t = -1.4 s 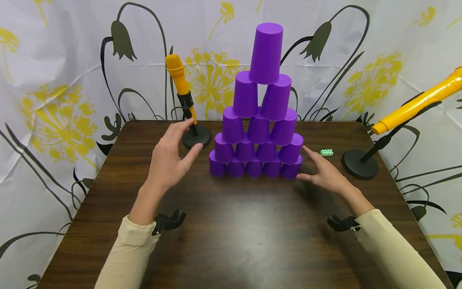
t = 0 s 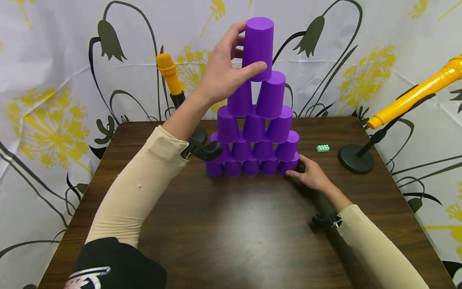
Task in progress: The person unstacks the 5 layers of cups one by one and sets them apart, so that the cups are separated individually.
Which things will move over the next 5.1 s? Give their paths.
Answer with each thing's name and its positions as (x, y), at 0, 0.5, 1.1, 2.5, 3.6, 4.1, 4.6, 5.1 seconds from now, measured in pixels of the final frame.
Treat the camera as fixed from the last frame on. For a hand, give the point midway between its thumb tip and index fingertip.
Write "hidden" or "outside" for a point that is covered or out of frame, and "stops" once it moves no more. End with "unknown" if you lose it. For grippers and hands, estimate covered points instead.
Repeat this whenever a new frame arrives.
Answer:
purple plastic cup: (258, 49) (166, 67) (109, 161) (118, 163) stops
purple plastic cup: (240, 99) (240, 99) (240, 99) (240, 99) (242, 92) (191, 101) (139, 161) (133, 167)
left hand: (251, 47) (161, 65) (101, 158) (103, 117) (232, 90) (182, 99) (130, 157) (123, 165)

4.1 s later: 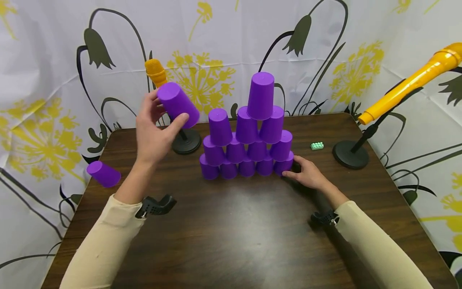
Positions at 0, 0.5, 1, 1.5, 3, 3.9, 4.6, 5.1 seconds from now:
purple plastic cup: (178, 105) (132, 168) (127, 174) (122, 174) (118, 170) stops
purple plastic cup: (261, 96) (261, 96) (261, 96) (261, 96) (261, 96) (260, 94) (148, 140) (140, 172)
left hand: (171, 103) (123, 164) (116, 173) (111, 173) (212, 94) (254, 88) (138, 135) (131, 166)

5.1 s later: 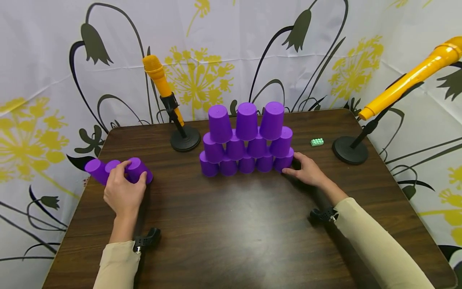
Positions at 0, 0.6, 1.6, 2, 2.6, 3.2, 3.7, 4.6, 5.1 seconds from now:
purple plastic cup: (220, 124) (220, 124) (220, 124) (220, 124) (221, 123) (157, 142) (161, 167) (161, 169) (163, 163)
left hand: (130, 165) (130, 169) (188, 127) (212, 118) (213, 120) (148, 138) (152, 163) (150, 165) (172, 142)

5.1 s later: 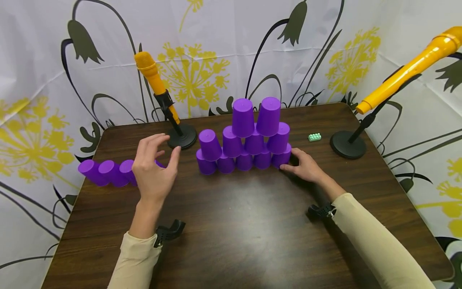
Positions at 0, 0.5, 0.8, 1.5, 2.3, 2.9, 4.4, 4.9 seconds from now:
purple plastic cup: (243, 118) (243, 118) (243, 117) (186, 120) (178, 165) stops
left hand: (167, 141) (224, 118) (237, 113) (179, 117) (171, 161) (169, 163) (256, 114) (266, 113)

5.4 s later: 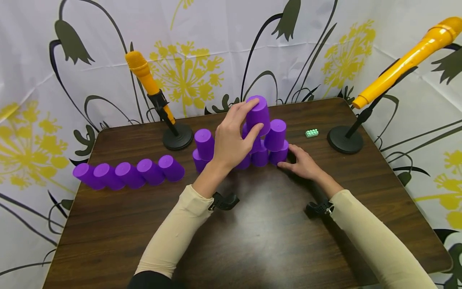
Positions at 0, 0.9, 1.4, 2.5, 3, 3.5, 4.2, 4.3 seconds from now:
purple plastic cup: (258, 116) (83, 195) (82, 196) (77, 195) stops
purple plastic cup: (205, 144) (205, 144) (205, 144) (205, 144) (205, 144) (206, 143) (108, 187) (101, 192)
left hand: (251, 114) (71, 189) (70, 189) (122, 170) (191, 141) (197, 139) (99, 182) (91, 186)

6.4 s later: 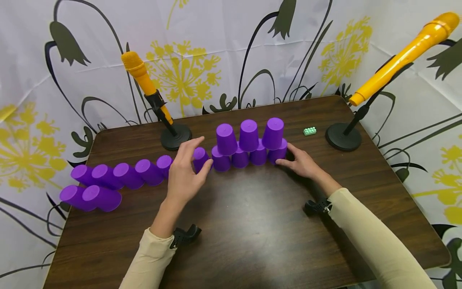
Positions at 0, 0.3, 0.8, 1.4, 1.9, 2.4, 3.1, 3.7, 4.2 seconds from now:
purple plastic cup: (227, 140) (227, 140) (227, 140) (164, 174) (122, 196) stops
left hand: (199, 148) (216, 140) (217, 137) (152, 173) (109, 192) (111, 193) (120, 181) (224, 146) (243, 136)

